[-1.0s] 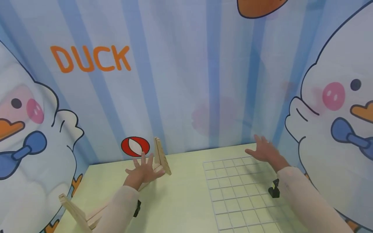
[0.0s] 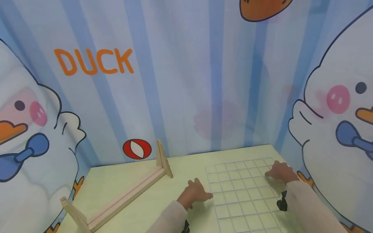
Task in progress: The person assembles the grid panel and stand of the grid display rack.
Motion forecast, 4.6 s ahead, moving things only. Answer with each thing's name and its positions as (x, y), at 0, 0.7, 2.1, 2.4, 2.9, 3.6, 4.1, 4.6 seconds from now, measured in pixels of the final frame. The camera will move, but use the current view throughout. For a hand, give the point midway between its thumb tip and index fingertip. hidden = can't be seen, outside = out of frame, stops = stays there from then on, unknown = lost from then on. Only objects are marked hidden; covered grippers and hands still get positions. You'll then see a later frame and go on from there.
white wire grid panel: (249, 195) (248, 195) (244, 194) (240, 191) (236, 183) (233, 170) (229, 162) (227, 155)
left hand: (201, 181) (220, 199) (211, 190) (208, 185) (202, 174) (195, 162) (191, 156) (187, 150)
right hand: (263, 166) (267, 171) (267, 166) (265, 160) (261, 150) (260, 139) (258, 132) (258, 126)

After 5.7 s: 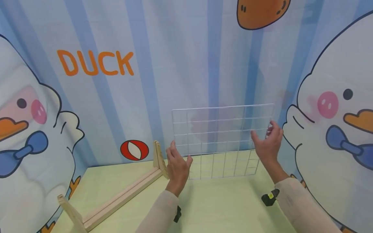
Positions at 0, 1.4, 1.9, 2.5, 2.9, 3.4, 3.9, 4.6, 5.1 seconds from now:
white wire grid panel: (220, 145) (220, 142) (221, 143) (223, 142) (226, 142) (228, 141) (227, 142) (230, 142) (231, 142)
left hand: (182, 145) (183, 144) (184, 145) (183, 145) (168, 148) (124, 160) (85, 173) (73, 194) (74, 196)
right hand: (255, 125) (224, 141) (225, 142) (227, 141) (229, 141) stops

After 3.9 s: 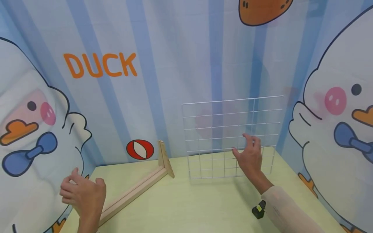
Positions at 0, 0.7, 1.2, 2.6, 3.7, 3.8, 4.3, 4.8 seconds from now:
wooden rack stand: (133, 194) (133, 194) (133, 194) (149, 185) (167, 180) (169, 180) (177, 178) (187, 177)
left hand: (92, 172) (81, 192) (82, 193) (103, 170) (124, 160) (126, 159) (135, 155) (145, 152)

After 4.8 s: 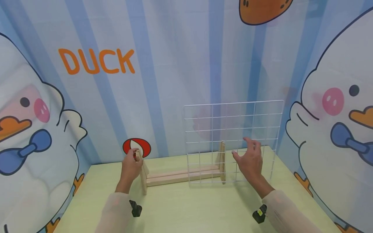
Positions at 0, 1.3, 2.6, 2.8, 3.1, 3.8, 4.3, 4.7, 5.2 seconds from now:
white wire grid panel: (231, 144) (231, 144) (228, 123) (224, 117) (219, 113) (211, 108) (205, 105) stops
wooden rack stand: (184, 176) (202, 176) stops
left hand: (143, 151) (162, 149) stops
right hand: (234, 143) (234, 143) (230, 124) (228, 119) (224, 115) (216, 109) (211, 106) (210, 107) (210, 109)

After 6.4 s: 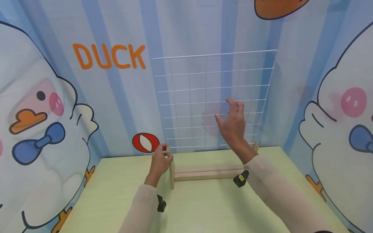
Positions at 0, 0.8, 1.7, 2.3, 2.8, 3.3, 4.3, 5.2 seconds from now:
white wire grid panel: (213, 104) (215, 103) (215, 105) (213, 109) (212, 114) (213, 117) stops
left hand: (172, 148) (171, 148) (172, 148) (171, 148) (172, 148) (172, 147) (170, 121) (171, 102)
right hand: (219, 107) (220, 106) (220, 107) (219, 111) (217, 116) (217, 118) stops

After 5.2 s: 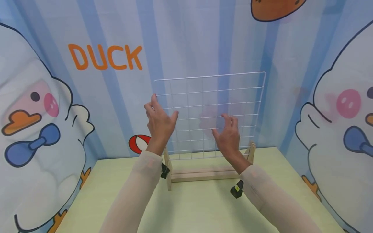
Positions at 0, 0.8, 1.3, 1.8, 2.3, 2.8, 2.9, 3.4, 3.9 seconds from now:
white wire grid panel: (210, 119) (209, 121) (208, 121) (209, 121) (209, 122) (209, 123) (209, 124) (209, 130) (209, 137)
left hand: (168, 103) (167, 103) (168, 103) (168, 103) (169, 103) (169, 104) (169, 105) (169, 112) (170, 118)
right hand: (215, 121) (215, 122) (221, 120) (251, 97) (249, 96) (248, 98) (248, 99) (246, 104) (245, 112)

